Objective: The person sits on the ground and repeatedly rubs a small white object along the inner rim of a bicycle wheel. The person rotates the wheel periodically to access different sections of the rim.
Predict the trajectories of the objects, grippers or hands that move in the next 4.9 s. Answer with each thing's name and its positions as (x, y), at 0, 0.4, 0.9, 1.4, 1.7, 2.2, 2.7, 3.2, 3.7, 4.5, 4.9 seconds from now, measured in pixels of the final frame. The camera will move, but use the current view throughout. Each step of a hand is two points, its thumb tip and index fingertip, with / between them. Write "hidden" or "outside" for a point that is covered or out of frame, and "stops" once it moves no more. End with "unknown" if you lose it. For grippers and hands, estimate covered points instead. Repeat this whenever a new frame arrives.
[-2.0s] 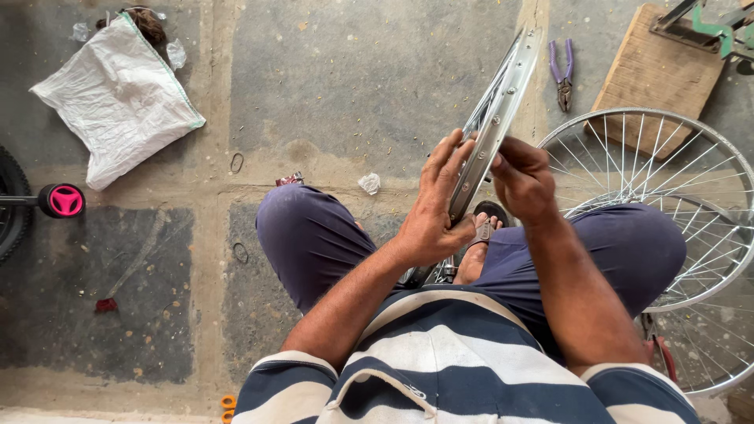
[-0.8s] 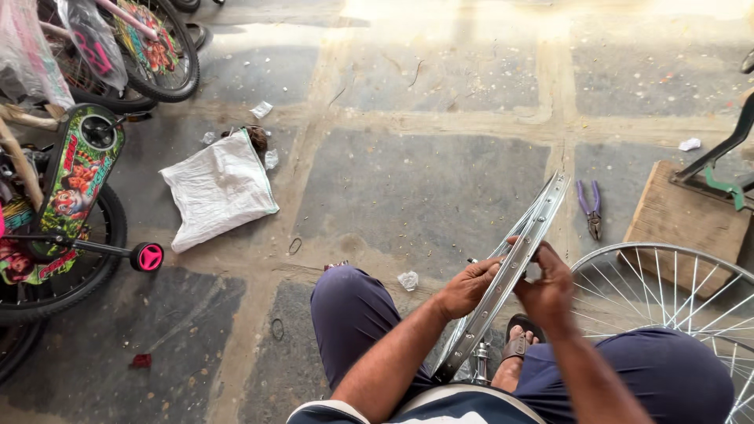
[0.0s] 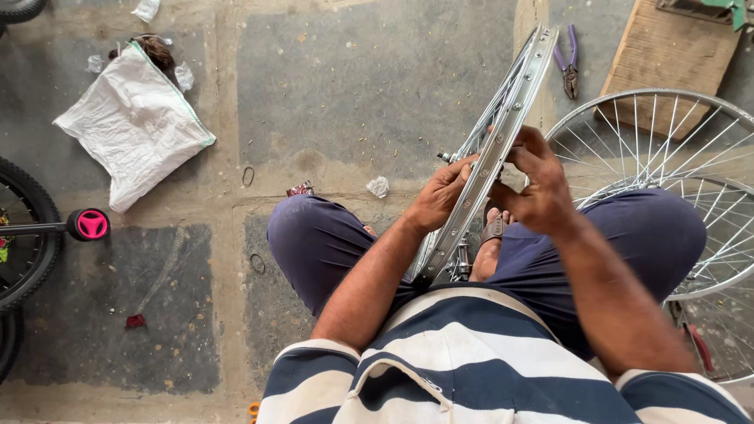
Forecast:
small whitish metal tool: (511, 177) (507, 177) hidden hidden hidden hidden hidden hidden hidden (495, 162) (506, 166)
left hand: (470, 171)/(492, 169) (454, 152)/(479, 154) (487, 195)/(476, 119) (473, 225)/(462, 154) (492, 222)/(462, 152) (495, 215)/(462, 148) (488, 217)/(455, 148) (489, 218)/(458, 148) (491, 218)/(460, 151) (479, 200)/(461, 122) (484, 223)/(472, 151)
right hand: (479, 187)/(484, 158) (477, 182)/(486, 146) (501, 168)/(510, 146) (489, 185)/(488, 152) (466, 178)/(490, 174) (461, 187)/(462, 166) (464, 185)/(481, 178) (466, 184)/(476, 166) (464, 188)/(457, 173) (499, 170)/(497, 158) (509, 163)/(500, 148)

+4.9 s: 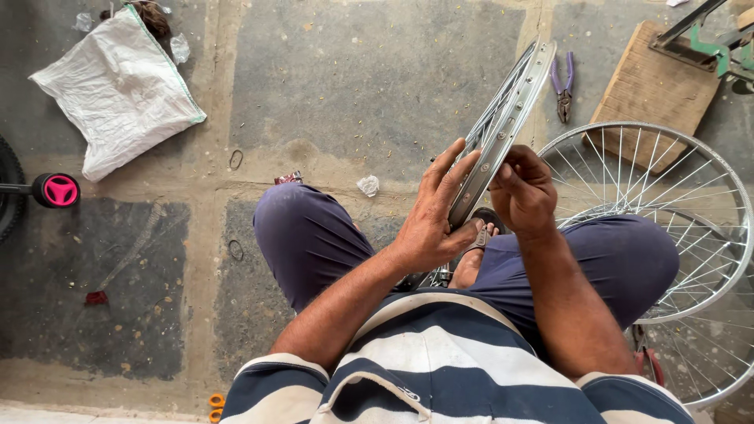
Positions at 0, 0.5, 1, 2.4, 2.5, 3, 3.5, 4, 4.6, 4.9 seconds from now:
silver spoked bicycle wheel: (483, 159) (479, 155) (481, 171) (474, 175) (469, 185) (492, 164) (469, 157) (460, 148) (463, 181) (472, 172)
small whitish metal tool: (504, 172) hidden hidden hidden hidden (512, 183) hidden hidden hidden (511, 138)
left hand: (478, 227)/(475, 153) (475, 223)/(464, 147) (467, 151)/(488, 146) (472, 166)/(493, 164) (475, 169)/(492, 168) (468, 175)/(490, 168) (453, 156)/(469, 151) (454, 160)/(467, 152) (477, 152)/(459, 107) (495, 181)/(484, 101)
right hand: (507, 169)/(500, 153) (484, 173)/(487, 145) (490, 176)/(500, 149) (482, 186)/(492, 153) (482, 196)/(483, 155) (475, 180)/(490, 156) (462, 181)/(477, 169) (462, 173)/(468, 155) (471, 163)/(470, 153) (514, 147)/(516, 137)

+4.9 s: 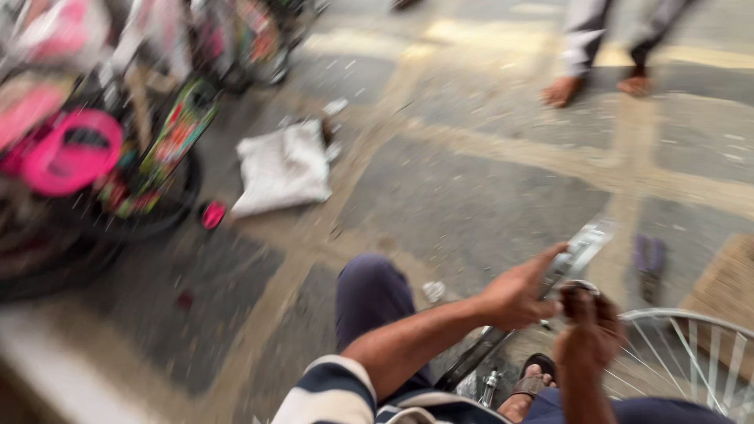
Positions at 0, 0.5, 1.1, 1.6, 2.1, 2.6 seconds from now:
silver spoked bicycle wheel: (536, 300) (559, 278) (557, 264) (550, 273) (566, 276) (562, 272)
left hand: (556, 310)/(561, 243) (542, 326)/(537, 253) (547, 334)/(547, 265) (538, 333)/(534, 264) (556, 330)/(551, 257) (528, 297)/(533, 244)
right hand: (581, 296)/(585, 289) (570, 283)/(560, 262) (552, 291)/(563, 275) (541, 307)/(533, 283) (561, 294)/(557, 276) (590, 296)/(579, 305)

